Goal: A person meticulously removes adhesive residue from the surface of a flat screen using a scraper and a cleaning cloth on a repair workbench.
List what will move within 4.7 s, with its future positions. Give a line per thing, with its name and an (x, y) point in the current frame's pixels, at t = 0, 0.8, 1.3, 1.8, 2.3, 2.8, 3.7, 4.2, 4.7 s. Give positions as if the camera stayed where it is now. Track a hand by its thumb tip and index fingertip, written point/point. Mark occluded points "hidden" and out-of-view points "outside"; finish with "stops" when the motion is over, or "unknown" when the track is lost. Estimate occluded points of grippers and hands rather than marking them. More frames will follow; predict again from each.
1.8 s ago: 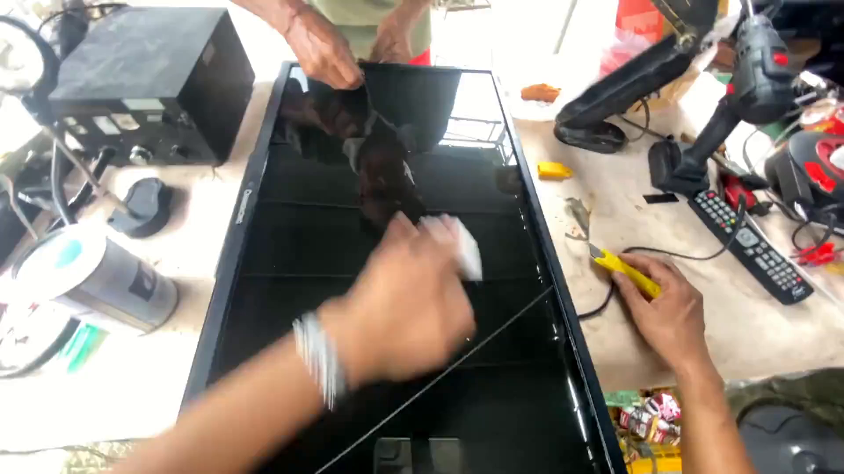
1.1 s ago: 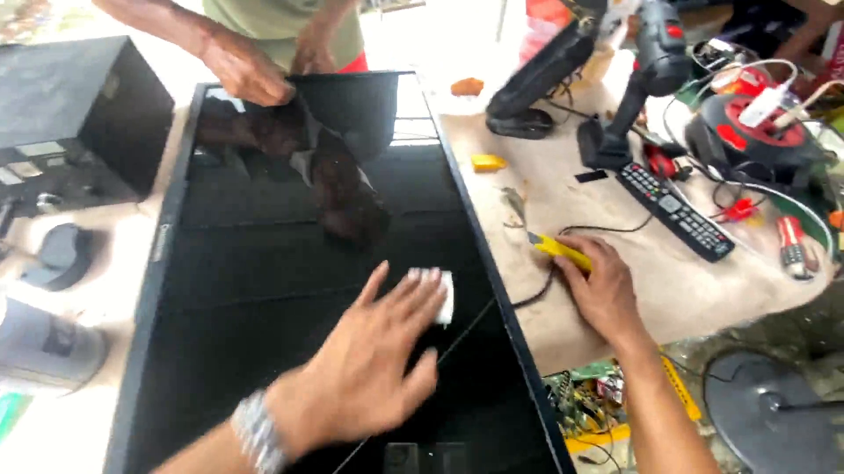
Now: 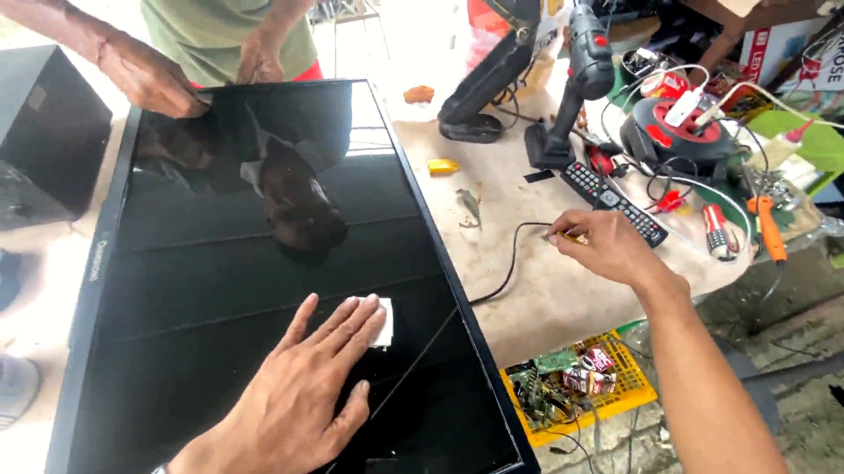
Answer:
white folded cleaning cloth: (378, 323) (375, 325) (373, 324) (374, 323) (362, 311) (434, 359) (334, 433) stops
yellow plastic blade case: (570, 237) (548, 239) (535, 241) (546, 240) (529, 255) stops
silver scraper blade: hidden hidden hidden hidden (528, 282) (538, 254) (363, 233) (357, 247) (330, 249)
left hand: (371, 387)/(385, 312) (366, 388)/(381, 312) (366, 387)/(378, 313) (363, 385)/(381, 310) (361, 371)/(369, 301) (433, 442)/(444, 352) outside/(338, 417) (327, 458)/(337, 416) (338, 463)/(339, 413)
right hand: (553, 240)/(552, 238) (550, 208)/(567, 201) (528, 263)/(545, 253) (561, 245)/(577, 236) (534, 268)/(552, 235) (543, 270)/(545, 244) (372, 231)/(366, 225) (377, 252)/(370, 244) (350, 249)/(342, 241)

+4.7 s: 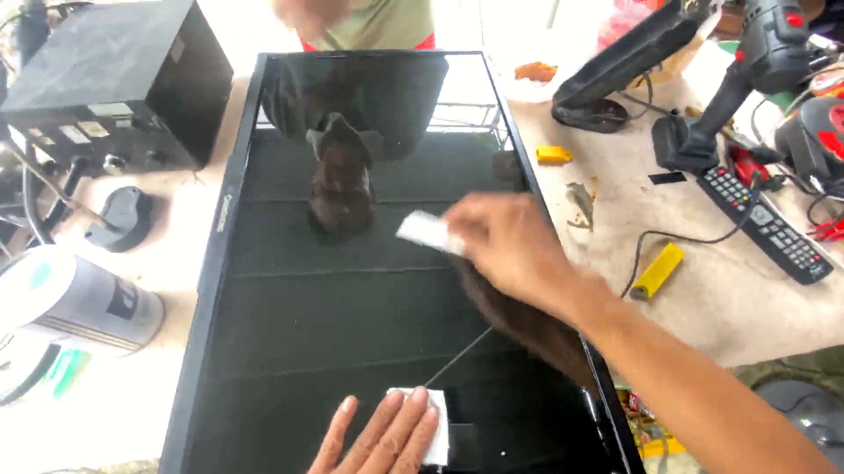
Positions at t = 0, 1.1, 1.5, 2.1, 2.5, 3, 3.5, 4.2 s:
white folded cleaning cloth: (425, 425) (476, 286) (492, 246) (512, 280) (491, 339) (472, 288) (463, 259) (457, 294)
silver scraper blade: (433, 233) (727, 253) (721, 247) (720, 250) (718, 247) (714, 248) (712, 248) (690, 255)
left hand: (430, 462)/(430, 408) (459, 378)/(473, 312) (490, 320)/(492, 267) (499, 344)/(515, 274) (464, 416)/(499, 330) (471, 355)/(478, 278) (468, 318)/(469, 247) (463, 373)/(466, 284)
right hand: (453, 236)/(445, 226) (732, 266)/(740, 254) (726, 261)/(736, 250) (724, 263)/(732, 251) (724, 261)/(733, 252) (719, 260)/(728, 248) (717, 261)/(725, 249) (696, 262)/(702, 249)

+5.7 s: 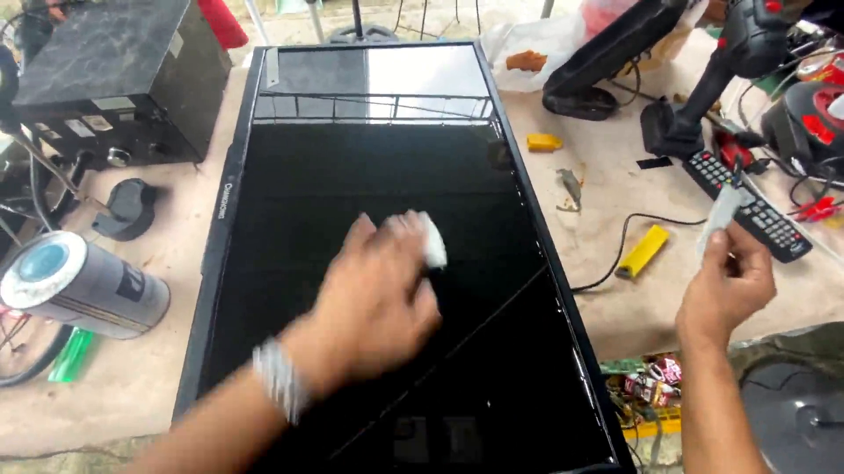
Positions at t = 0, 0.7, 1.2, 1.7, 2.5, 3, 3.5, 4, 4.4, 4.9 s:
white folded cleaning cloth: (425, 240) (454, 333) (425, 402) (425, 399) (403, 258) (356, 182) (389, 161) (477, 199) (459, 164) (486, 193)
silver scraper blade: (719, 220) (596, 205) (416, 216) (380, 225) (699, 224) (685, 226) stops
left hand: (430, 292)/(427, 225) (450, 421)/(463, 323) (417, 434)/(433, 392) (417, 429)/(433, 388) (399, 315)/(402, 257) (374, 219)/(355, 175) (410, 194)/(385, 153) (488, 250)/(485, 227) (476, 197)/(463, 156) (497, 240)/(488, 183)
right hand: (721, 234)/(731, 226) (607, 216)/(606, 198) (434, 221)/(428, 214) (396, 229)/(391, 221) (705, 232)/(713, 226) (692, 235)/(700, 226) stops

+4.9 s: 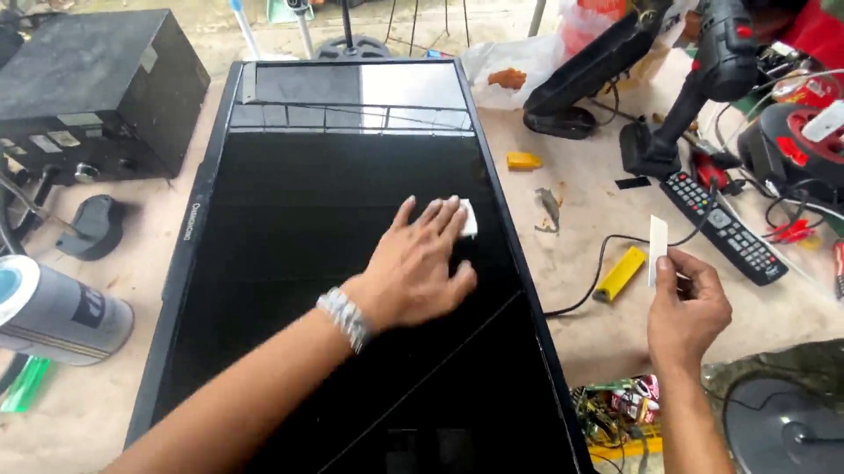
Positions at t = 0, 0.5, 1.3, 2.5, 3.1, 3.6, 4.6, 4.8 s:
white folded cleaning cloth: (463, 217) (481, 218) (343, 357) (452, 282) (478, 212) (476, 294) (412, 371) (314, 252)
silver scraper blade: (658, 252) (658, 253) (467, 238) (678, 244) (668, 243) (666, 244) (658, 251) (655, 252)
left hand: (473, 267)/(465, 206) (488, 271)/(484, 208) (346, 440)/(354, 348) (453, 347)/(456, 268) (485, 259)/(482, 200) (465, 358)/(484, 287) (406, 399)/(421, 379) (321, 306)/(323, 237)
right hand: (666, 262)/(672, 252) (667, 263)/(672, 253) (478, 252)/(480, 233) (684, 252)/(688, 245) (676, 251)/(679, 244) (671, 251)/(679, 244) (665, 258)/(672, 249) (662, 255)/(667, 249)

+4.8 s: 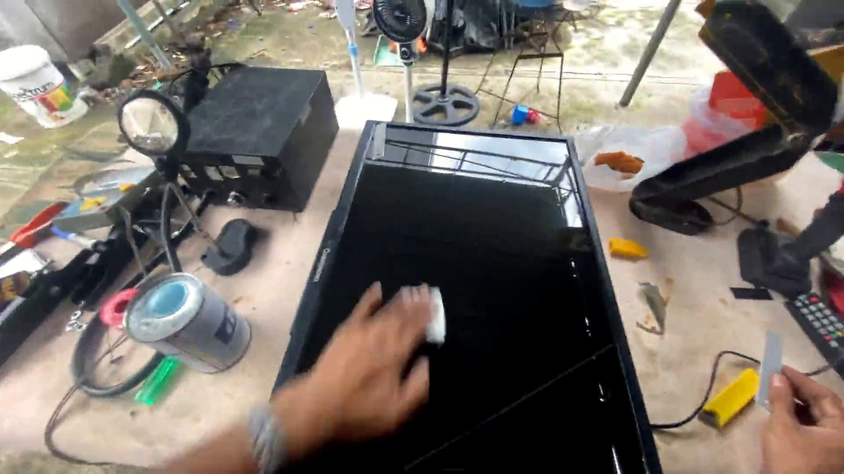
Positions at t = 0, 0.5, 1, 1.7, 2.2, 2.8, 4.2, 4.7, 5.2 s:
white folded cleaning cloth: (427, 313) (489, 388) (468, 336) (449, 294) (438, 270) (286, 441) (731, 280) (776, 331) (751, 318)
silver scraper blade: (769, 369) (773, 370) (770, 368) (758, 375) (758, 375) (758, 375) (758, 375) (758, 375) (739, 377)
left hand: (427, 367)/(436, 300) (481, 434)/(495, 368) (466, 408)/(479, 329) unknown

